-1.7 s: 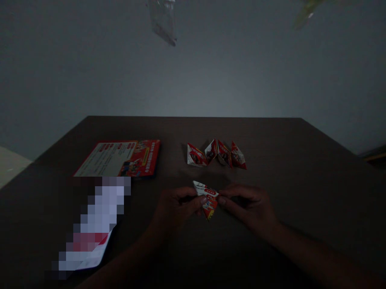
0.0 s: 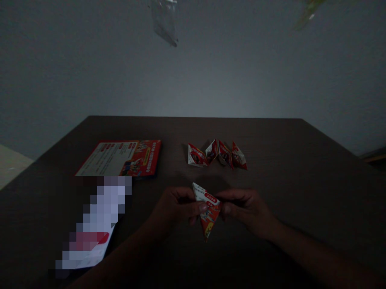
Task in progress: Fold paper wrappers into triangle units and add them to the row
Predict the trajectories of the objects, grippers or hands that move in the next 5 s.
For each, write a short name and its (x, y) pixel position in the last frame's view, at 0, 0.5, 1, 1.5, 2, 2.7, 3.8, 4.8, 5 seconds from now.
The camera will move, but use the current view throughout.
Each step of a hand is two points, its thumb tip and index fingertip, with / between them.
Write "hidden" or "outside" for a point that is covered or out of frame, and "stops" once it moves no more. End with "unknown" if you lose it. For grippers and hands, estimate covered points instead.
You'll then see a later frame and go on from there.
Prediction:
red and white folded paper triangle: (208, 208) (208, 208) (210, 207) (210, 206) (211, 207) (210, 208) (210, 212) (208, 216) (209, 211)
left hand: (208, 207)/(205, 208) (209, 207)/(204, 209) (210, 206)/(209, 208) (208, 208)/(213, 205) (208, 207)/(214, 203) (208, 206)/(213, 206) (207, 204)/(208, 211) (197, 194)/(201, 205) (201, 196)/(204, 206)
right hand: (220, 210)/(212, 202) (221, 209)/(213, 209) (218, 204)/(215, 207) (219, 204)/(215, 206) (219, 204)/(216, 206) (219, 205)/(215, 207) (217, 206)/(215, 211) (216, 211)/(214, 214) (216, 207)/(214, 210)

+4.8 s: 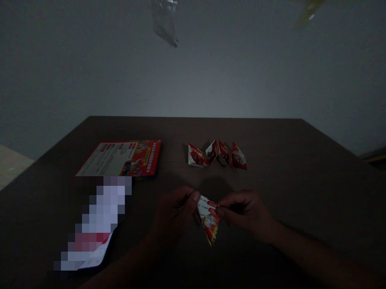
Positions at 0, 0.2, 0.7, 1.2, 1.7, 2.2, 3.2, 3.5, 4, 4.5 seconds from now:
red and white folded paper triangle: (209, 217) (209, 212) (212, 202) (213, 198) (213, 202) stops
left hand: (198, 195)/(201, 206) (201, 197)/(204, 207) (212, 209)/(214, 220) (214, 215)/(215, 216) (208, 218)/(204, 181) (218, 245)/(202, 175) (217, 238)/(203, 180) (218, 234)/(205, 184) (215, 223)/(204, 198) (207, 207)/(206, 201)
right hand: (216, 212)/(214, 216) (217, 209)/(215, 211) (220, 204)/(217, 204) (222, 201)/(220, 200) (220, 201)/(218, 204) (220, 202)/(219, 204) (220, 201)/(218, 205) (220, 200)/(217, 203) (222, 198)/(218, 201) (223, 197)/(221, 201)

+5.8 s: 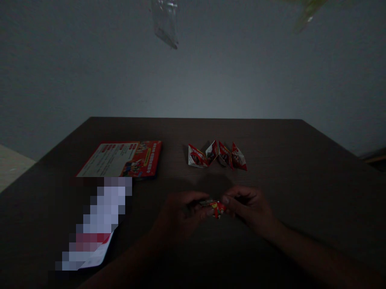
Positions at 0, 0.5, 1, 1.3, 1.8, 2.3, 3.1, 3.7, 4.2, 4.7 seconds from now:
red and white folded paper triangle: (215, 208) (218, 214) (219, 206) (220, 205) (222, 208) (222, 207) (221, 207) (224, 210) (224, 213) (225, 214)
left hand: (211, 210)/(211, 199) (209, 210)/(201, 224) (209, 206)/(205, 221) (210, 207)/(208, 222) (212, 210)/(208, 225) (210, 208)/(207, 225) (211, 208)/(205, 225) (217, 214)/(209, 231) (220, 219)/(212, 235) (220, 216)/(214, 237)
right hand: (221, 200)/(223, 206) (222, 201)/(226, 209) (218, 211)/(222, 224) (218, 211)/(223, 225) (219, 214)/(226, 231) (221, 215)/(224, 230) (225, 213)/(238, 236) (223, 216)/(235, 235) (221, 221)/(232, 239) (223, 221)/(230, 243)

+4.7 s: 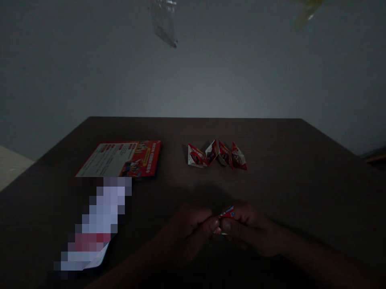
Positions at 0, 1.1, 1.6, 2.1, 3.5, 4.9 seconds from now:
red and white folded paper triangle: (224, 218) (219, 226) (220, 234) (222, 238) (217, 223) (216, 211)
left hand: (218, 221)/(213, 242) (217, 223)/(211, 240) (220, 227)/(208, 244) (220, 229)/(211, 248) (217, 219)/(212, 238) (217, 219)/(208, 235)
right hand: (222, 226)/(229, 249) (222, 227)/(228, 243) (223, 222)/(237, 242) (223, 223)/(238, 240) (219, 233)/(221, 245) (221, 229)/(215, 237)

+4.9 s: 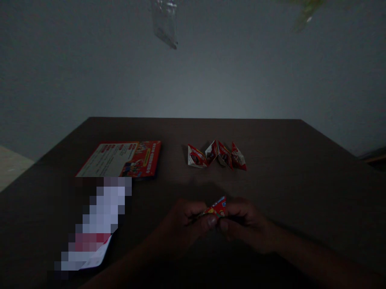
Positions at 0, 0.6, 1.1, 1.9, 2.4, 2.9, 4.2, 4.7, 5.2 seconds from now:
red and white folded paper triangle: (216, 210) (215, 207) (212, 210) (209, 207) (211, 211) (212, 214) (214, 221) (217, 226) (216, 216)
left hand: (217, 218)/(208, 234) (211, 213)/(213, 228) (204, 207)/(214, 228) (209, 211)/(204, 226) (211, 216)/(204, 226) (215, 218)/(217, 235) (216, 219)/(205, 241) (213, 217)/(206, 242) (215, 223)/(213, 210)
right hand: (221, 227)/(215, 235) (220, 214)/(217, 224) (221, 214)/(217, 224) (220, 214)/(212, 218) (215, 216)/(214, 225) (216, 225)/(209, 231) (218, 218)/(219, 230) (219, 221)/(218, 229) (221, 210)/(220, 217)

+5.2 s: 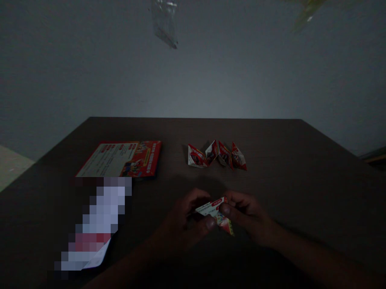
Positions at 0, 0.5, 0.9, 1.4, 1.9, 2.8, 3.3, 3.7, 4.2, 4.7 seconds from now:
red and white folded paper triangle: (217, 214) (217, 208) (213, 205) (219, 208) (217, 208) (211, 206) (211, 203) (209, 211) (207, 215) (200, 213)
left hand: (216, 220)/(214, 208) (211, 213)/(216, 206) (207, 205)/(208, 213) (210, 215)/(218, 210) (209, 216)/(217, 212) (205, 209)/(210, 208) (203, 208)/(211, 208) (209, 212)/(212, 210) (209, 216)/(209, 208) (199, 211)/(207, 199)
right hand: (223, 208)/(221, 215) (223, 205)/(219, 214) (226, 205)/(218, 209) (226, 198)/(221, 204) (225, 198)/(220, 205) (222, 200)/(218, 208) (221, 200)/(217, 208) (221, 206)/(216, 213) (217, 210)/(211, 219) (217, 225)/(204, 202)

